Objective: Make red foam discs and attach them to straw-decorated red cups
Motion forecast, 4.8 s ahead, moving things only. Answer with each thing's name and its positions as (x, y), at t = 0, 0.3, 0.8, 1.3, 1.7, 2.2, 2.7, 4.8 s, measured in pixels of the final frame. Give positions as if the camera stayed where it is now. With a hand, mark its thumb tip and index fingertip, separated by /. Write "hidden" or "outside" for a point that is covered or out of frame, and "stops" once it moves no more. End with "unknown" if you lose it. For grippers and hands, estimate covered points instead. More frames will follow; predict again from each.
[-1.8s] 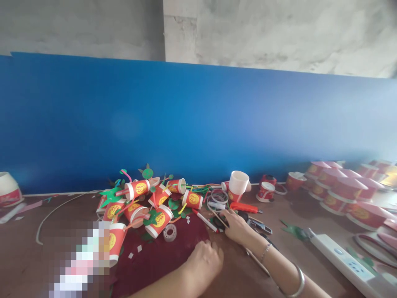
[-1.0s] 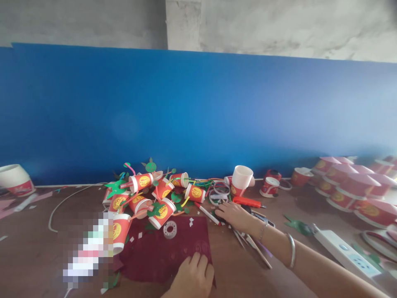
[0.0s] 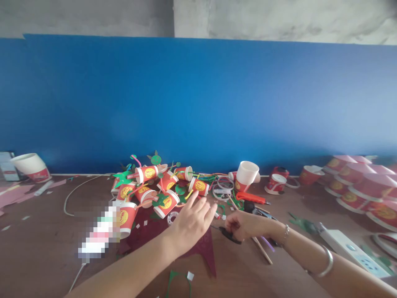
black-handled scissors: (228, 233) (223, 229) (239, 235) (228, 235) (226, 236) (226, 235) (222, 224) (217, 222)
left hand: (205, 217)/(213, 212) (205, 216)/(206, 221) (208, 263)/(202, 244) (222, 291)/(208, 248) (205, 252)/(209, 252) (206, 253)/(210, 255) (205, 252)/(209, 252) unknown
right hand: (240, 240)/(232, 237) (230, 235)/(214, 223) (236, 234)/(237, 244) (224, 231)/(223, 247) (222, 233)/(221, 248) (220, 233)/(223, 244) (222, 230)/(222, 234) (217, 228)/(217, 227)

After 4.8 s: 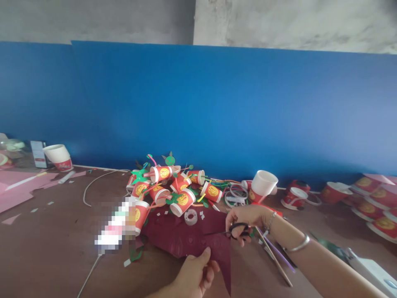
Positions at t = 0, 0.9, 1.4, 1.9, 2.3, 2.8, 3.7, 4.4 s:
black-handled scissors: (232, 231) (229, 230) (228, 230) (224, 227) (222, 227) (220, 227) hidden (204, 221)
right hand: (233, 237)/(231, 237) (227, 233)/(222, 238) (228, 234)/(223, 240) (225, 233)/(220, 238) (219, 232)/(214, 238) (220, 239)/(213, 239) unknown

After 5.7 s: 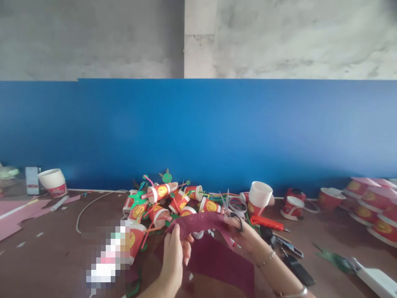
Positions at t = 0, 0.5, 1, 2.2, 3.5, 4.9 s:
black-handled scissors: (231, 215) (224, 222) (229, 217) (232, 236) (236, 223) (233, 242)
small dark red foam piece: (200, 222) (192, 222) (208, 238) (210, 235) (213, 235) (216, 237)
left hand: (180, 224)/(190, 242) (210, 224)/(209, 242) (208, 229)/(211, 234) (213, 230)/(214, 233) (215, 231)/(214, 235) (218, 236)/(217, 242)
right hand: (224, 216)/(220, 215) (214, 225)/(219, 220) (221, 223)/(223, 217) (231, 248)/(229, 249) (233, 232)/(230, 228) (229, 255)/(234, 254)

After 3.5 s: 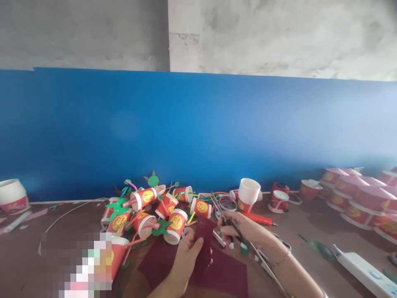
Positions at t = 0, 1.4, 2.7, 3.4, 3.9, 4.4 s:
black-handled scissors: (227, 223) (224, 245) (220, 239) (219, 229) (213, 233) (205, 239)
small dark red foam piece: (203, 240) (207, 241) (202, 233) (200, 233) (192, 224) (189, 224)
left hand: (205, 236)/(205, 240) (209, 241)/(208, 247) (201, 233)/(200, 238) (200, 233)/(201, 238) (193, 227)/(192, 237) (191, 226)/(189, 238)
right hand: (225, 234)/(221, 230) (221, 260)/(226, 258) (216, 253)/(219, 252) (211, 237)/(215, 240) (203, 238)/(204, 237) (196, 244)/(198, 249)

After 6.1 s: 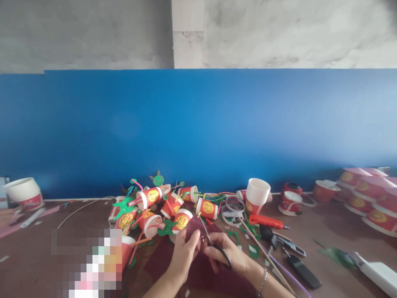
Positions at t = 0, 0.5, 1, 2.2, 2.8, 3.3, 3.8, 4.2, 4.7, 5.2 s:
black-handled scissors: (211, 243) (212, 243) (213, 243) (215, 242) (220, 229) (217, 232) (211, 244) stops
small dark red foam piece: (195, 227) (195, 227) (196, 229) (199, 233) (205, 229) (201, 224) (197, 220) stops
left hand: (202, 228)/(196, 239) (203, 229)/(196, 239) (204, 232)/(198, 236) (207, 235)/(202, 241) (203, 230)/(201, 238) (199, 227)/(197, 237) stops
right hand: (204, 250)/(205, 256) (205, 250)/(209, 258) (206, 251)/(209, 259) (208, 250)/(214, 256) (211, 230)/(215, 237) (207, 235)/(210, 239) (202, 253)/(204, 255) (202, 252)/(203, 256) (202, 251)/(207, 258) (201, 252)/(206, 259)

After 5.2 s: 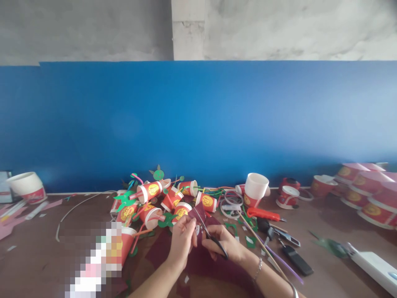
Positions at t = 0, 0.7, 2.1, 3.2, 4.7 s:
black-handled scissors: (210, 237) (210, 237) (213, 236) (215, 238) (217, 240)
small dark red foam piece: (197, 214) (199, 216) (203, 223) (203, 227) (201, 228)
left hand: (197, 217)/(195, 229) (197, 219)/(196, 230) (201, 225)/(201, 233) (202, 231)/(203, 235) (202, 234)/(198, 251)
right hand: (200, 242)/(205, 249) (200, 241)/(205, 250) (205, 244)/(208, 251) (209, 248)/(212, 250) (214, 253)/(217, 254)

